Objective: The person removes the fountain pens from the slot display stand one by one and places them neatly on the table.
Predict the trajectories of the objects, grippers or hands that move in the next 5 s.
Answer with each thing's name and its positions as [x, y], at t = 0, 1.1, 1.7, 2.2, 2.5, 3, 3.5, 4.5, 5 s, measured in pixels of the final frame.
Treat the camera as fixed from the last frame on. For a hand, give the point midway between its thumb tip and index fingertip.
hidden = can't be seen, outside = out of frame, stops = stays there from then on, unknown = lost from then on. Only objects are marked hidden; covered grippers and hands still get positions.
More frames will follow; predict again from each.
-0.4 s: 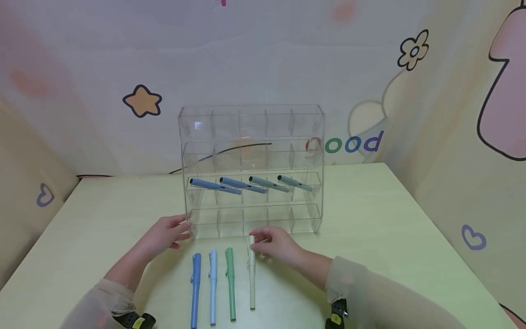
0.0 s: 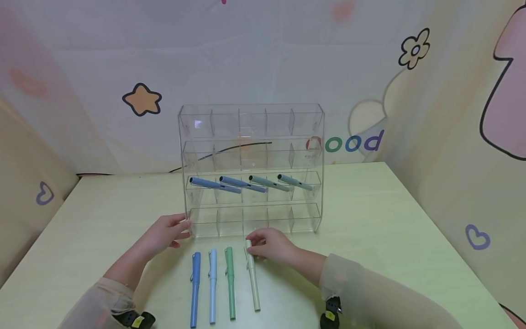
gray-teal fountain pen: [294, 182] [294, 182] [294, 182] [294, 182] [294, 182] [294, 182] [294, 181] [297, 171] [295, 188]
right hand: [251, 241] [248, 243] [258, 227] [277, 205] [287, 194] [291, 177] [282, 178] [293, 170] [294, 180]

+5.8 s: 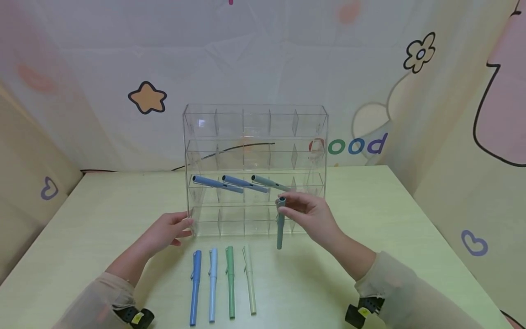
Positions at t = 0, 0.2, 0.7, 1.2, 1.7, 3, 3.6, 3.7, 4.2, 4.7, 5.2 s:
gray-teal fountain pen: [280, 223] [278, 234] [272, 254] [269, 262] [267, 269] [269, 273] stops
right hand: [281, 203] [277, 208] [273, 219] [268, 228] [265, 232] [264, 238] [270, 230] [271, 226] [274, 197] [266, 183] [260, 178]

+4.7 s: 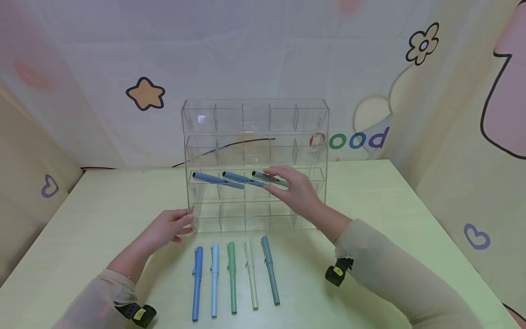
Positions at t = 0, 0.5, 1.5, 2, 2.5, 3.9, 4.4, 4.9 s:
gray-teal fountain pen: [271, 179] [270, 179] [269, 167] [268, 163] [278, 171] [286, 236] [287, 247] [284, 256]
right hand: [267, 179] [260, 174] [265, 165] [265, 162] [273, 165] [284, 215] [285, 221] [282, 226]

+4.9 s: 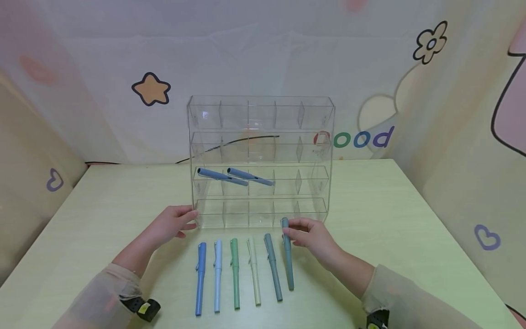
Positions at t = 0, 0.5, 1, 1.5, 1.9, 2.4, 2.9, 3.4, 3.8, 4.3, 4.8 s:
gray-teal fountain pen: [288, 254] [285, 260] [289, 262] [286, 265] stops
right hand: [285, 224] [284, 224] [281, 228] [281, 231] [280, 231] [281, 231] [282, 224] [278, 215] [268, 202] [256, 181] [243, 170]

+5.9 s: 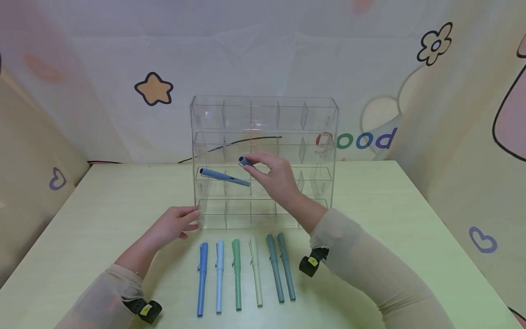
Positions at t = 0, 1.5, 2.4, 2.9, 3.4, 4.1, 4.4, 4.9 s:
slate blue fountain pen: [250, 166] [287, 189] [304, 217] [310, 241] [310, 260] stops
right hand: [248, 164] [285, 177] [305, 197] [307, 213] [304, 224] [299, 228] [298, 229] [298, 222]

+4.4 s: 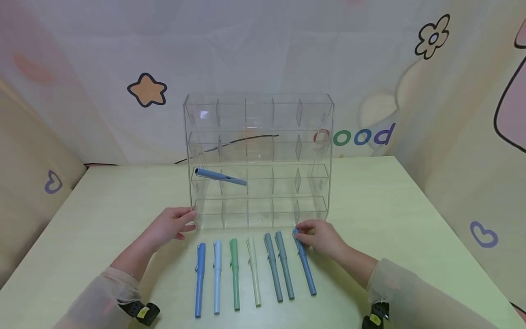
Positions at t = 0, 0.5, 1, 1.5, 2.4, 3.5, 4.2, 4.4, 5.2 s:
slate blue fountain pen: [220, 176] [220, 176] [220, 176] [220, 176] [217, 176] [226, 158] [274, 198] [291, 208] hidden
right hand: [297, 227] [296, 221] [273, 195] [237, 178] [209, 172] [226, 156] [274, 186] [290, 193] unknown

